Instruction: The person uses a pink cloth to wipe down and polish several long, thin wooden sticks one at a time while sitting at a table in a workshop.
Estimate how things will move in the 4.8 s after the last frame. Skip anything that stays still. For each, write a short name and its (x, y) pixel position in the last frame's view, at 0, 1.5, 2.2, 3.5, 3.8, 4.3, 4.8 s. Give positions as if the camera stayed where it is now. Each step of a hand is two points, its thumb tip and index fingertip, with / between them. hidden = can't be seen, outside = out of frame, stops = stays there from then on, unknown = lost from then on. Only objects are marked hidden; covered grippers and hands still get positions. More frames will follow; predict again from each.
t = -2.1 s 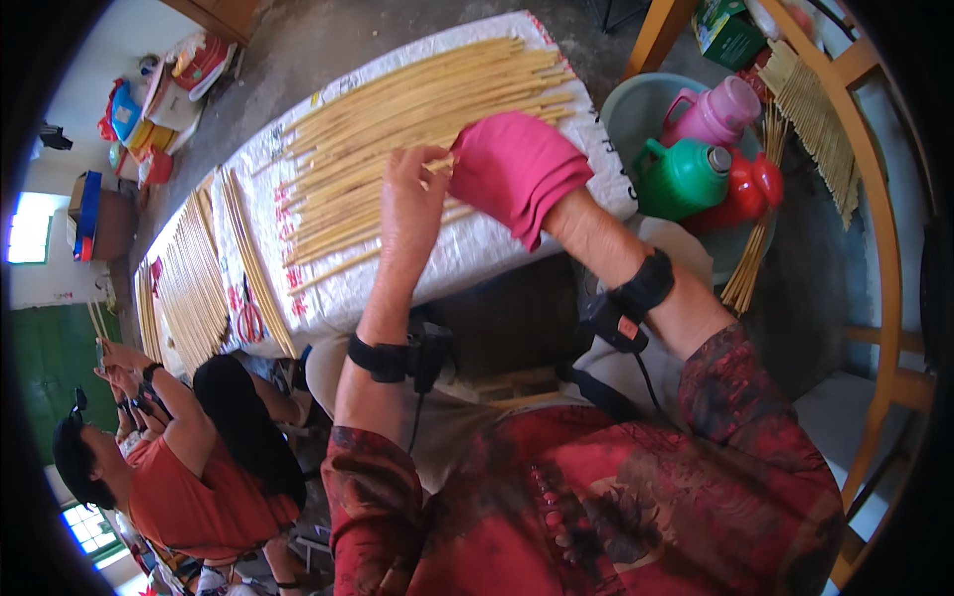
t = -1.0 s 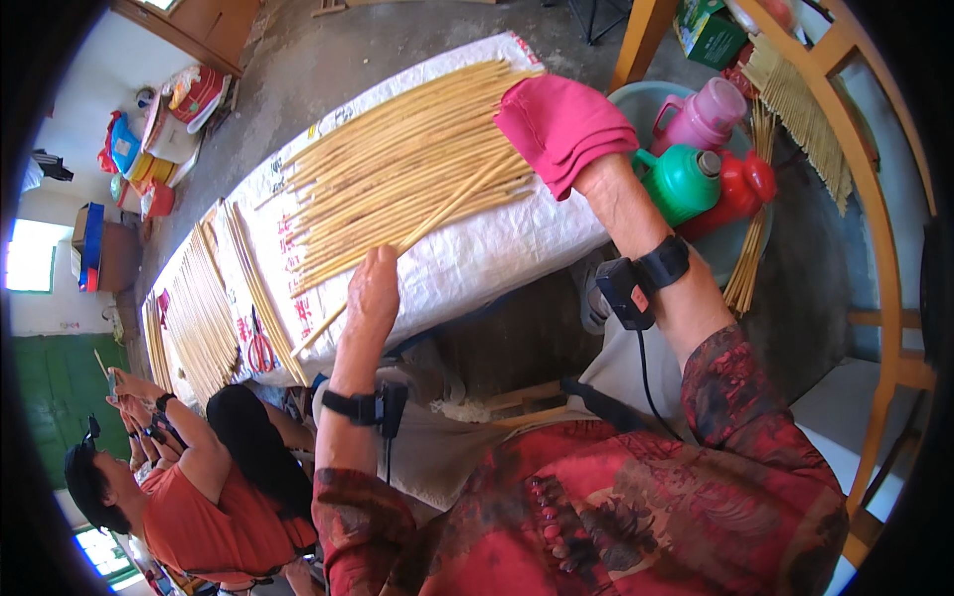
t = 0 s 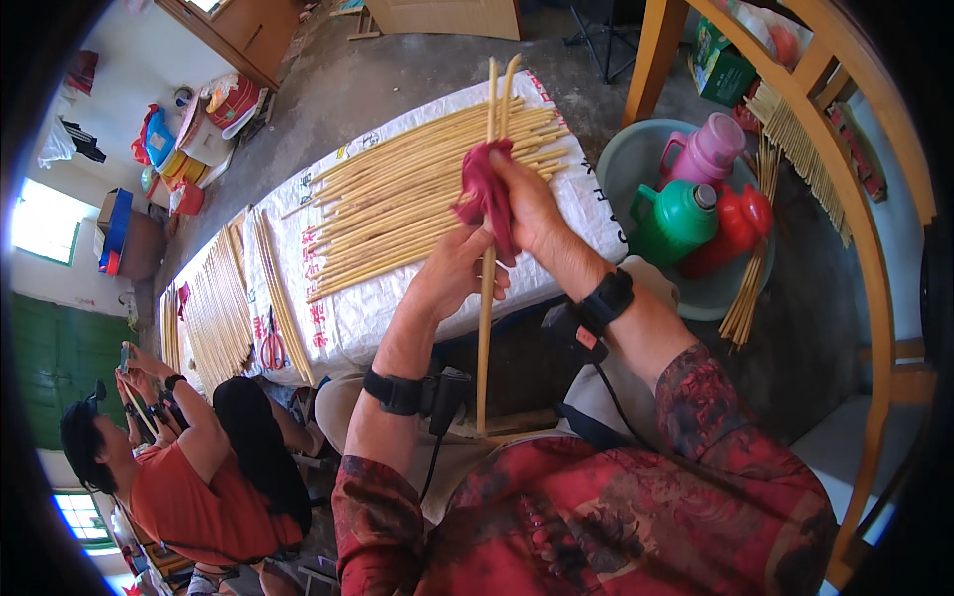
pink cloth: (484, 194) (535, 156) (529, 148) (491, 178) (548, 138) (483, 172) (460, 215)
pair of long wooden sticks: (490, 246) (500, 265) (424, 120) (499, 180) (482, 284) (426, 134) (464, 131)
left hand: (485, 220)/(506, 248) (455, 421)/(462, 425) (401, 319)/(400, 304) (464, 315)/(466, 322) (412, 430)/(421, 429) (401, 296)/(413, 306) (456, 221)/(464, 218)
right hand: (498, 153)/(481, 158) (556, 121)/(541, 128) (560, 119)/(514, 110) (512, 136)/(496, 147) (579, 103)/(558, 109) (536, 128)/(483, 128) (464, 193)/(449, 189)

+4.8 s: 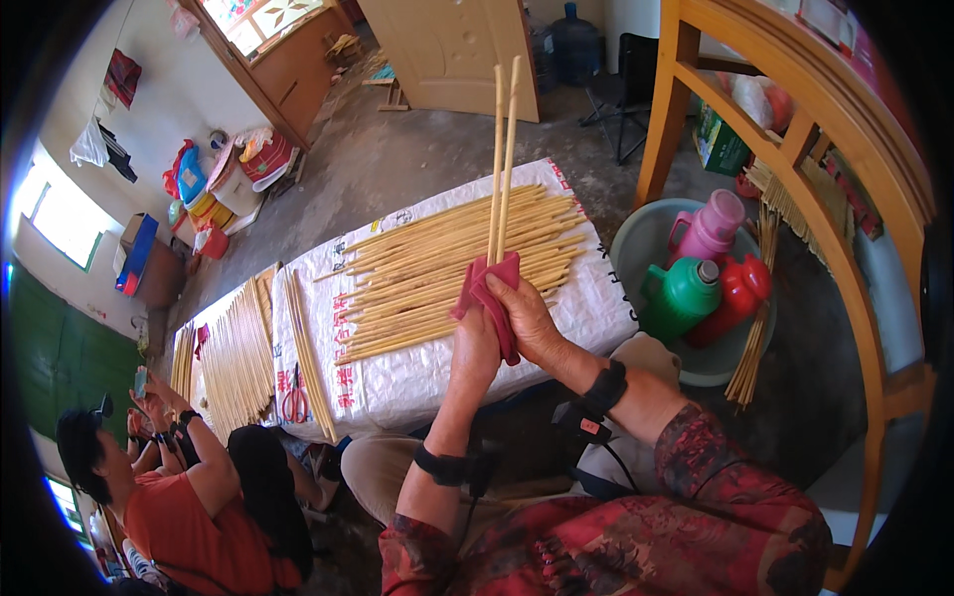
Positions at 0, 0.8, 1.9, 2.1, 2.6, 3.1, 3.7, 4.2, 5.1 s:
pink cloth: (489, 298) (542, 243) (505, 278) (498, 289) (473, 360) (479, 384) (494, 334) (494, 327) (483, 337)
pair of long wooden sticks: (498, 223) (517, 347) (506, 303) (493, 249) (433, 318) (379, 325) (378, 330) (405, 308) (416, 314)
left hand: (485, 303)/(491, 300) (474, 471)/(483, 487) (497, 433)/(506, 446) (513, 374)/(526, 388) (419, 307)/(440, 297) (354, 303)/(366, 301) (353, 306)/(368, 297) (412, 310)/(428, 313) (428, 308)/(431, 311)
right hand: (494, 279)/(480, 274) (560, 208)/(541, 222) (512, 247)/(498, 263) (498, 266)/(485, 274) (456, 348)/(449, 351) (462, 376)/(457, 383) (512, 295)/(489, 307) (468, 333)/(461, 316) (523, 295)/(481, 301)

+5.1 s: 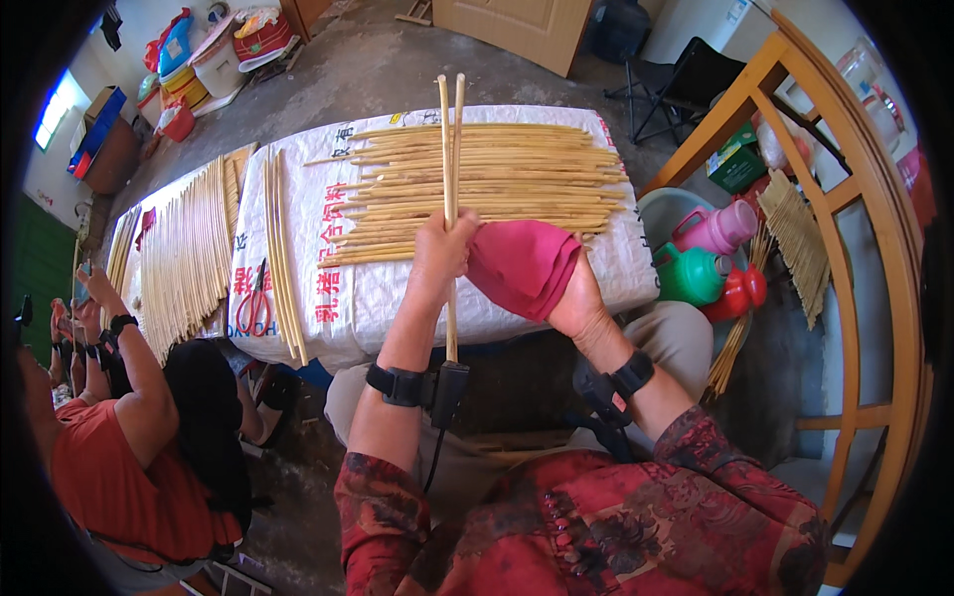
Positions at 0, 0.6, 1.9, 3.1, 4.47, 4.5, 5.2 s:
pink cloth: (522, 265) (474, 282) (455, 294) (526, 281) (616, 218) (617, 215) (611, 183)
pair of long wooden sticks: (452, 221) (435, 223) (455, 279) (470, 234) (627, 205) (627, 203) (604, 199)
left hand: (470, 217)/(470, 222) (432, 204)/(443, 193) (409, 184)/(432, 195) (350, 220)/(374, 217) (495, 202)/(499, 211) (516, 220)/(519, 228) (539, 317)/(546, 334)
right hand: (580, 231)/(529, 226) (487, 273)/(475, 258) (441, 259)/(433, 270) (560, 252)/(529, 253) (631, 197)/(616, 192) (630, 194)/(616, 189) (628, 160)/(612, 163)

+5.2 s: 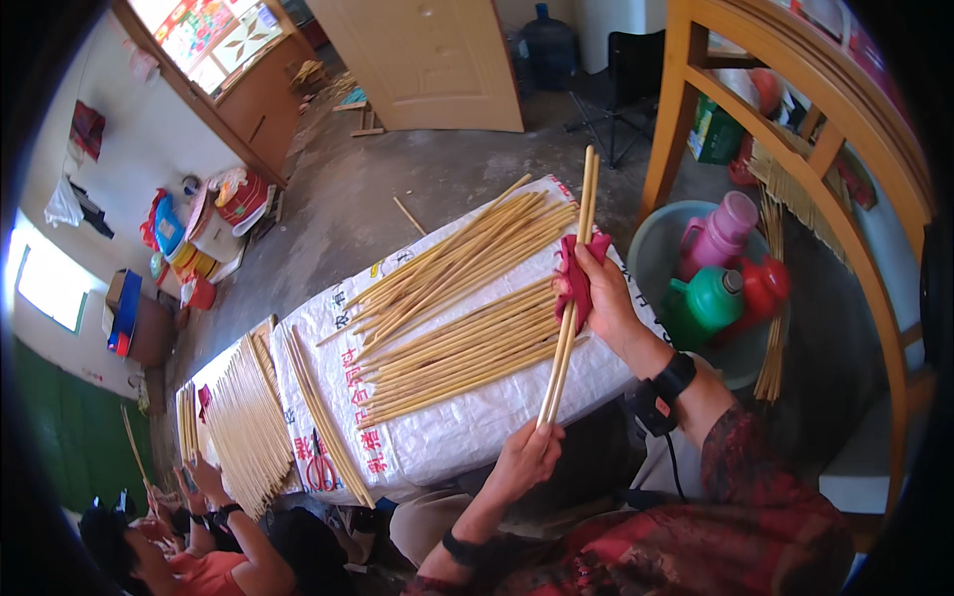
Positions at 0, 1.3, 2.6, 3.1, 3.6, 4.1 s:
pink cloth: (575, 277) (555, 317) (544, 346) (645, 221) (580, 277) (574, 290)
pair of long wooden sticks: (572, 298) (513, 200) (572, 319) (425, 479) (320, 404) (317, 394)
left hand: (546, 431)/(559, 440) (515, 358)/(528, 356) (561, 392)/(555, 394) (416, 510)/(408, 514) (347, 467)/(350, 471) (351, 452)/(345, 452)
right hand: (583, 246)/(570, 254) (590, 262)/(533, 268) (559, 315)/(549, 317) (668, 195)/(657, 192) (590, 244)/(579, 240) (582, 255)/(568, 249)

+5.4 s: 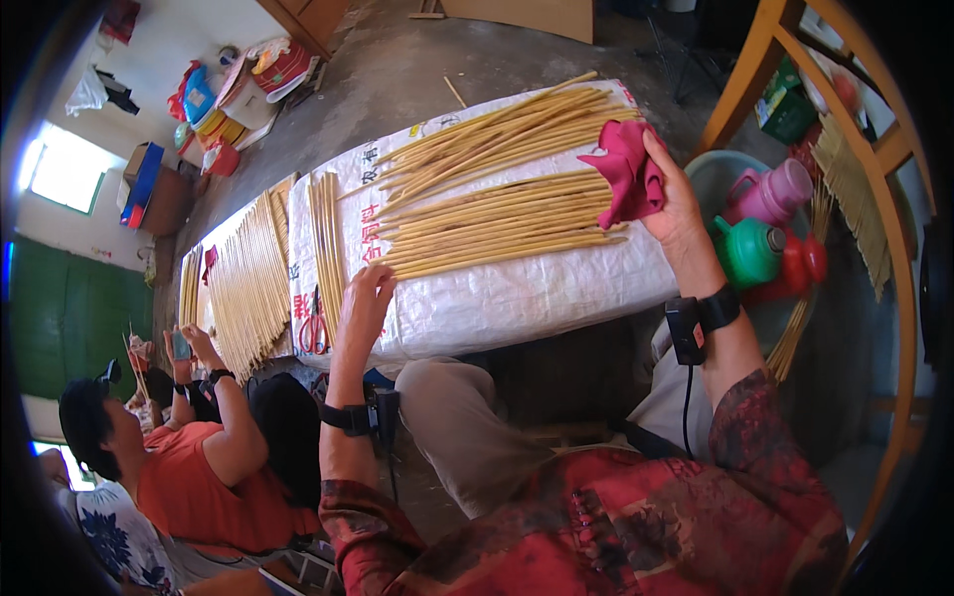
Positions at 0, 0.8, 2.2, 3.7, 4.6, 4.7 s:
pink cloth: (626, 173) (666, 168) (633, 170) (519, 215) (579, 215) (583, 213)
pair of long wooden sticks: (504, 255) (500, 257) (635, 169) (541, 189) (611, 172) (616, 170)
left hand: (392, 285)/(389, 276) (451, 269)/(453, 264) (582, 278)/(587, 287) (548, 259)/(555, 264) (574, 276)/(586, 294) (576, 276)/(588, 295)
right hand: (647, 136)/(628, 129) (693, 139)/(673, 130) (655, 141)/(643, 140) (550, 245)/(548, 216) (595, 188)/(587, 193) (596, 187)/(587, 194)

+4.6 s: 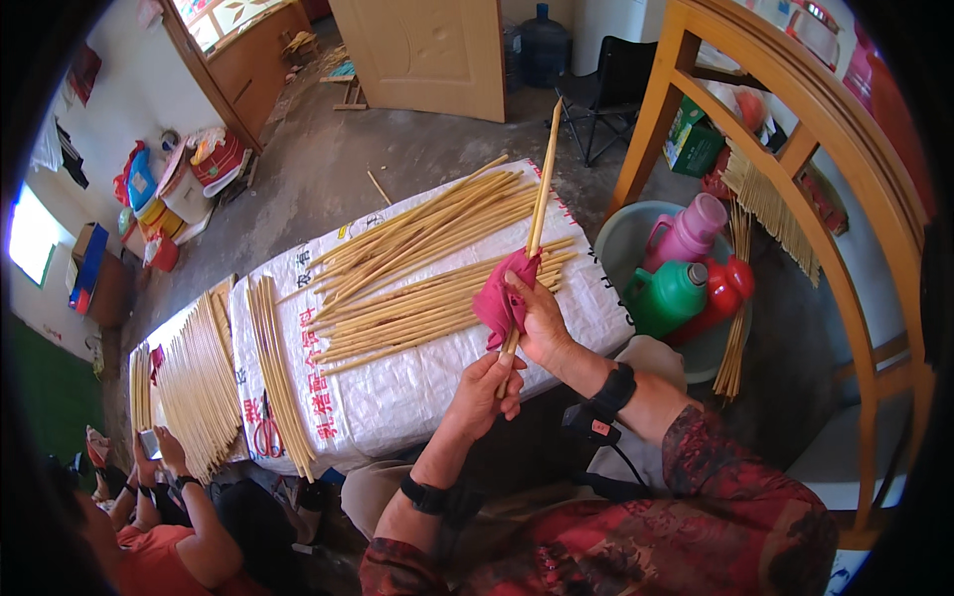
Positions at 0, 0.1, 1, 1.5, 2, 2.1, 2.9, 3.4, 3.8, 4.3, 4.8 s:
pink cloth: (505, 297) (508, 294) (555, 235) (534, 290) (574, 230) (578, 228) (568, 245) (587, 211) (520, 270) (496, 343) (466, 391)
pair of long wooden sticks: (531, 250) (535, 247) (553, 291) (561, 232) (560, 324) (561, 310) (551, 332) (453, 332) (544, 258) (468, 297) (419, 351)
left hand: (508, 355)/(523, 368) (510, 355)/(525, 369) (489, 425)/(509, 439) (536, 349)/(544, 369) (494, 473)/(502, 483) (496, 455)/(505, 468) (483, 482)/(488, 493) (426, 524)/(442, 532) (512, 397)/(524, 414) (408, 328)/(426, 308) (372, 304)/(390, 305)
right hand: (516, 269)/(510, 275) (517, 268)/(510, 276) (575, 213)/(553, 217) (557, 254)/(540, 267) (602, 206)/(579, 209) (596, 207)/(574, 210) (589, 215)/(566, 220) (622, 192)/(593, 183) (560, 238)/(529, 237) (488, 332)/(473, 330) (453, 384)/(448, 391)

